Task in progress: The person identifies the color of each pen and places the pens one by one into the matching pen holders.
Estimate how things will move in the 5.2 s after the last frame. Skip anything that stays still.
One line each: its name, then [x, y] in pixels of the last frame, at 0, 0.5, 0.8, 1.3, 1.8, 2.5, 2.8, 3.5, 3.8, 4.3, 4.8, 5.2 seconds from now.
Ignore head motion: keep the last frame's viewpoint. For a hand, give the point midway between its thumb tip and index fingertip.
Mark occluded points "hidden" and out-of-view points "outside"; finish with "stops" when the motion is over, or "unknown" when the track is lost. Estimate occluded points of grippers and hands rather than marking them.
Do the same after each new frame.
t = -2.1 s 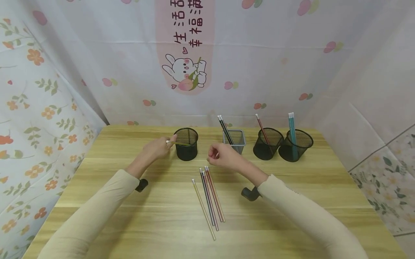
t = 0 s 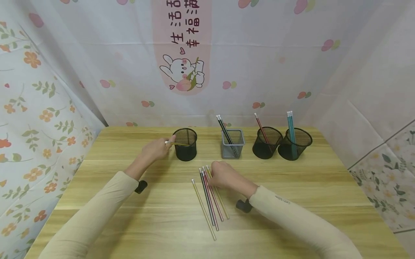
yellow pencil: [218, 193] [221, 191] [224, 190] [227, 191] [222, 182] [214, 162] [212, 155] [200, 139] [196, 131] [191, 120] [186, 131] [178, 143]
right hand: [217, 182] [218, 182] [219, 182] [222, 181] [219, 171] [217, 158] [216, 152] [204, 134] [199, 126] [194, 115] [187, 126] [192, 134]

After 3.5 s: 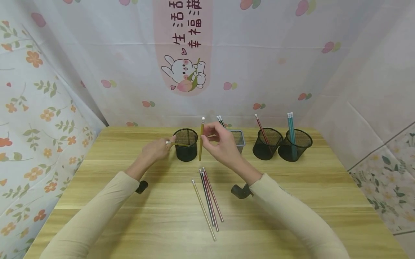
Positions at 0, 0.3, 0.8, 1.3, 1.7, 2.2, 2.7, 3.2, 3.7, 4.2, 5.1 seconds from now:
yellow pencil: [202, 140] [197, 131] [192, 120] [187, 131] [178, 144] stops
red striped pencil: [213, 195] [213, 195] [213, 195] [213, 195] [213, 195] [213, 195] [213, 195] [213, 195] [215, 194] [219, 191] [226, 186]
right hand: [205, 135] [201, 127] [195, 116] [189, 127] [193, 135] [205, 152] [212, 169] [212, 178] [213, 180] [213, 179] [221, 174]

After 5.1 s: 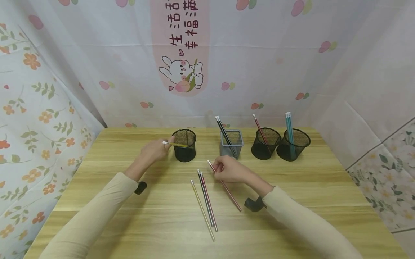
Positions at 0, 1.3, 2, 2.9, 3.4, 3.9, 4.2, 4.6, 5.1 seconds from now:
red striped pencil: [224, 186] [249, 142] [270, 124] [258, 134] stops
right hand: [219, 174] [254, 131] [279, 114] [267, 128] [260, 132] [245, 144] [240, 148] [231, 154] [223, 164]

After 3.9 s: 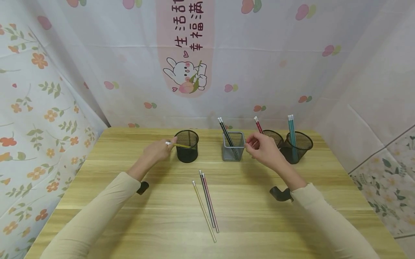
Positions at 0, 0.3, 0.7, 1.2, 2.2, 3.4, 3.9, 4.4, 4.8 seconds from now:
red striped pencil: [211, 203] [211, 203] [211, 203] [211, 203] [211, 203] [211, 203] [214, 202] [217, 201] [220, 202]
right hand: [248, 146] [242, 149] [234, 155] [225, 165] [215, 174] [207, 182] [208, 181] [211, 183] [211, 185]

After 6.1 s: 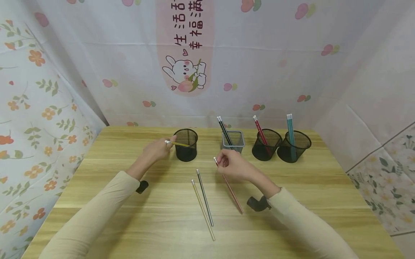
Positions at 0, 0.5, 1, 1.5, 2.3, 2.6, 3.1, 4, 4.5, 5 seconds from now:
red striped pencil: [228, 186] [237, 175] [246, 166] [258, 156] [273, 137] [278, 126] [277, 122] [262, 133] stops
right hand: [222, 167] [233, 157] [246, 150] [261, 142] [282, 122] [289, 111] [289, 108] [270, 128] [260, 136] [245, 151]

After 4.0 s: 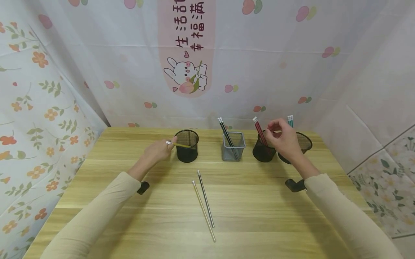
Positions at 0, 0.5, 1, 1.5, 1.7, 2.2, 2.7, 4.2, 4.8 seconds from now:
black striped pencil: [206, 199] [206, 199] [206, 199] [206, 199] [206, 199] [206, 199] [213, 196] [225, 192] [233, 189]
right hand: [271, 129] [260, 137] [246, 152] [226, 170] [219, 174] [205, 176] [207, 178] [213, 176] [223, 170]

